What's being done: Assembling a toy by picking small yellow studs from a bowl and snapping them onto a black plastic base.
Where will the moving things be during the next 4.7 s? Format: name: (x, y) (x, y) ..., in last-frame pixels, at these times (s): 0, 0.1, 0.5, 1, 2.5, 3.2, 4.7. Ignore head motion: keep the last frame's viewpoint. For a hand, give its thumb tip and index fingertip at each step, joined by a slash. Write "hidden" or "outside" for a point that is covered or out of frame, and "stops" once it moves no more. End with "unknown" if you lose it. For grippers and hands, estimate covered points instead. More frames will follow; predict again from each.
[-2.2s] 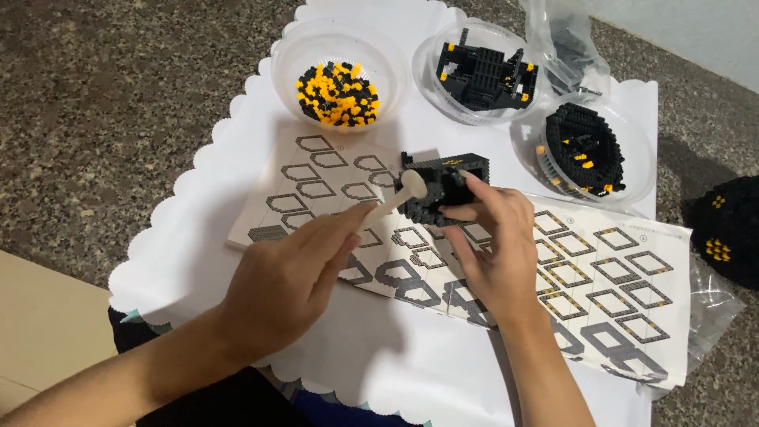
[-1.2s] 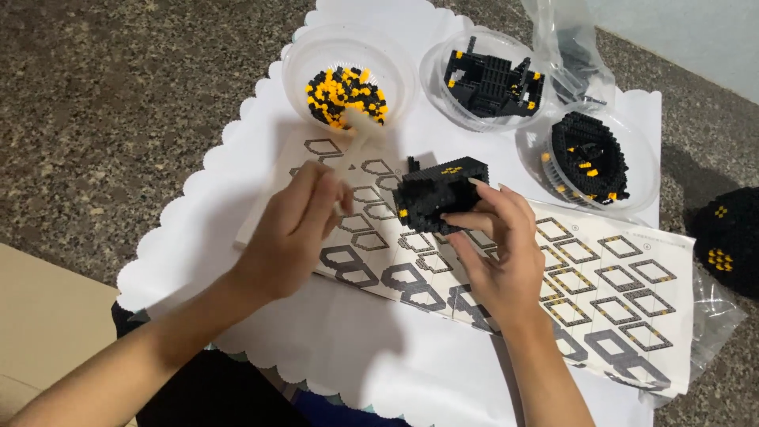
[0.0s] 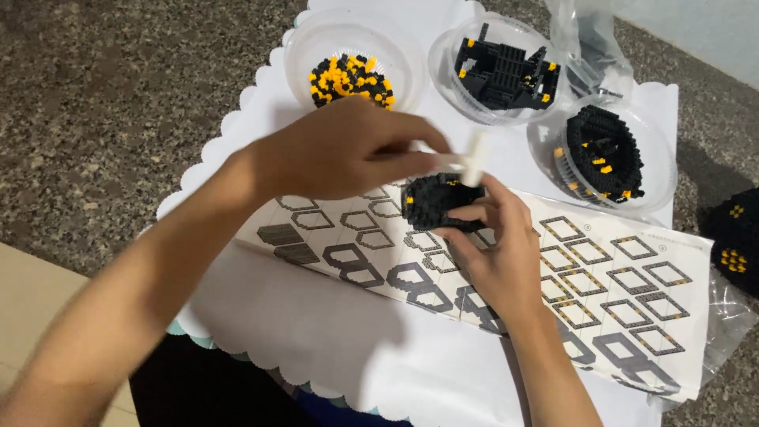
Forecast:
small white toy mallet: (444, 160) (471, 179) (473, 175) (437, 107) (288, 173) stops
boxy black brick base: (441, 200) (441, 208) (445, 204) (446, 204) (477, 198) (464, 197) (491, 192)
left hand: (441, 168)/(450, 165) (461, 185)/(464, 188) (461, 175)/(481, 180) (434, 112)/(439, 115) (438, 167)/(442, 160) (438, 229)/(451, 195) (415, 186)/(435, 172)
right hand: (438, 230)/(478, 177) (434, 232)/(476, 184) (435, 232)/(495, 160) (437, 234)/(494, 158) (493, 221)/(508, 181) (477, 224)/(524, 161) (503, 219)/(527, 172)

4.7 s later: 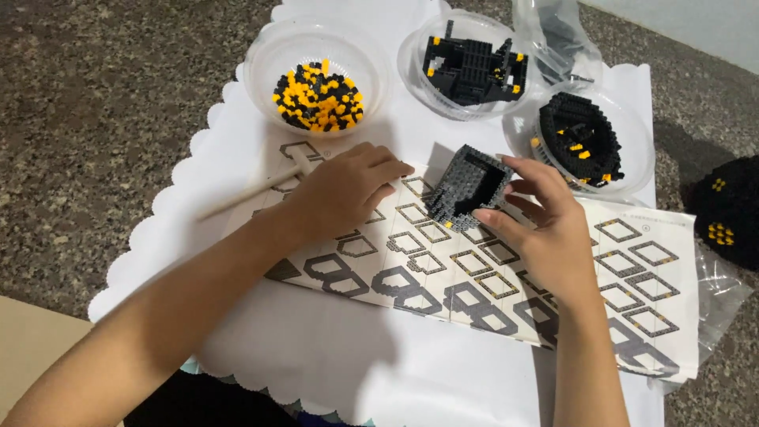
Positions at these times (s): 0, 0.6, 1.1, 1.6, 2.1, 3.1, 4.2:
boxy black brick base: (467, 187) (457, 195) (450, 192) (444, 198) (451, 191) stops
left hand: (392, 188)/(410, 172) (399, 194)/(406, 192) (411, 208)/(428, 194) (430, 205)/(440, 185) (427, 205)/(443, 195) stops
right hand: (481, 214)/(500, 163) (473, 212)/(490, 167) (449, 226)/(471, 174) (434, 232)/(450, 181) (426, 221)/(463, 172) (424, 220)/(473, 170) (423, 220)/(471, 170)

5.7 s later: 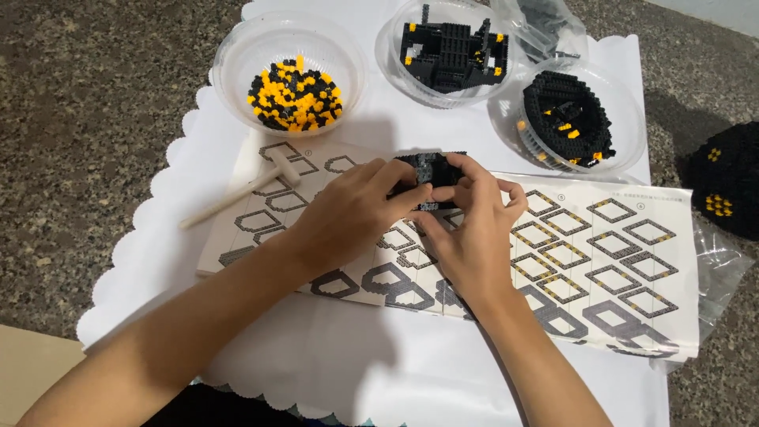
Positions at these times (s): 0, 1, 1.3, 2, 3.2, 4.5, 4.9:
boxy black brick base: (431, 180) (433, 180) (432, 180) (424, 179) (422, 179) (421, 172) (415, 182)
clear bowl of yellow and black studs: (291, 77) (291, 77) (291, 77) (291, 77) (291, 77) (253, 56) (263, 77)
left hand: (418, 211)/(426, 191) (409, 187)/(422, 186) (408, 184)/(420, 182) (394, 178)/(395, 166) (405, 182)/(395, 162) (312, 72)/(316, 81) (284, 96)/(282, 107)
right hand: (406, 213)/(450, 157) (400, 211)/(445, 151) (400, 207)/(448, 149) (401, 208)/(445, 152) (402, 210)/(435, 146) (426, 213)/(426, 151) (436, 218)/(418, 162)

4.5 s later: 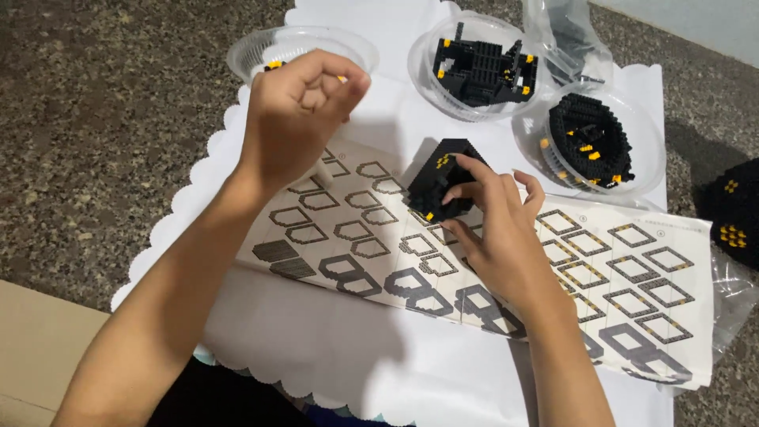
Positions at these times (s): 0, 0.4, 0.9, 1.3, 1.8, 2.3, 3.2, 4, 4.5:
clear bowl of yellow and black studs: (302, 59) (303, 80) (302, 73) (305, 78) (306, 77) (307, 78) (304, 84) stops
left hand: (362, 79)/(362, 88) (325, 99)/(321, 109) (354, 93)/(350, 96) (358, 105)/(356, 99) (361, 108)/(360, 102) (358, 106)/(360, 102) (409, 177)/(419, 159) (410, 176)/(415, 165) (420, 196)/(429, 182)
right hand: (451, 221)/(458, 162) (460, 227)/(449, 172) (584, 165)/(579, 142) (579, 144)/(574, 142) (582, 158)/(576, 145) (592, 155)/(582, 148) (504, 180)/(495, 169) (498, 168)/(503, 159) (452, 213)/(471, 168)

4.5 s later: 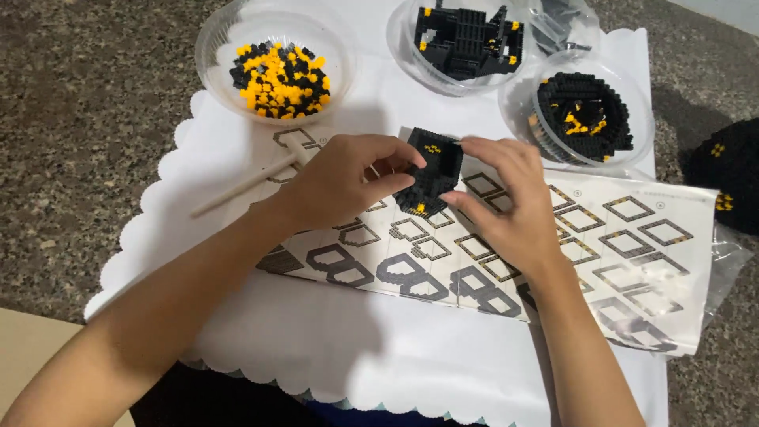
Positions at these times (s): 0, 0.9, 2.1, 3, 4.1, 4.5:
boxy black brick base: (428, 173) (452, 158) (443, 169) stops
left hand: (410, 179)/(418, 164) (415, 177)/(426, 160) (420, 168)/(435, 162) (429, 186)/(429, 176) (426, 187)/(424, 181) (425, 185)/(421, 184)
right hand: (443, 195)/(462, 146) (441, 200)/(452, 154) (418, 205)/(463, 150) (427, 204)/(453, 172) (425, 200)/(457, 166) (425, 199)/(457, 166)

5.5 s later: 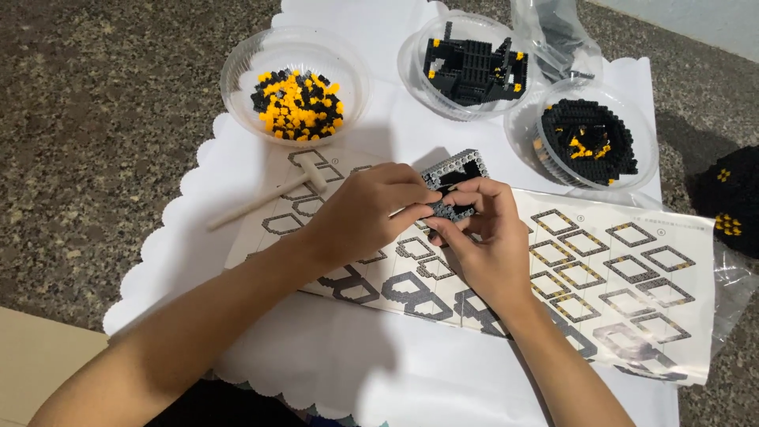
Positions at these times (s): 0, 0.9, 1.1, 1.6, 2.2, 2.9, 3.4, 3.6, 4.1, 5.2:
small white toy mallet: (269, 197) (269, 197) (269, 197) (269, 197) (269, 197) (411, 193) (418, 206) (428, 206) stops
boxy black brick base: (452, 187) (452, 185) (451, 185) (451, 184) (441, 189) (439, 202) stops
left hand: (433, 206)/(429, 204) (431, 207)/(433, 202) (428, 209)/(428, 206) (427, 211)/(423, 206) (399, 180)/(407, 164) (378, 198)/(396, 189) (382, 213)/(401, 192) (390, 216)/(413, 188) (390, 217)/(416, 190) (384, 215)/(414, 186)
right hand: (432, 223)/(461, 190) (432, 223)/(460, 190) (430, 222)/(460, 191) (429, 223)/(459, 190) (441, 219)/(463, 177) (444, 223)/(450, 184) (442, 225)/(447, 176) stops

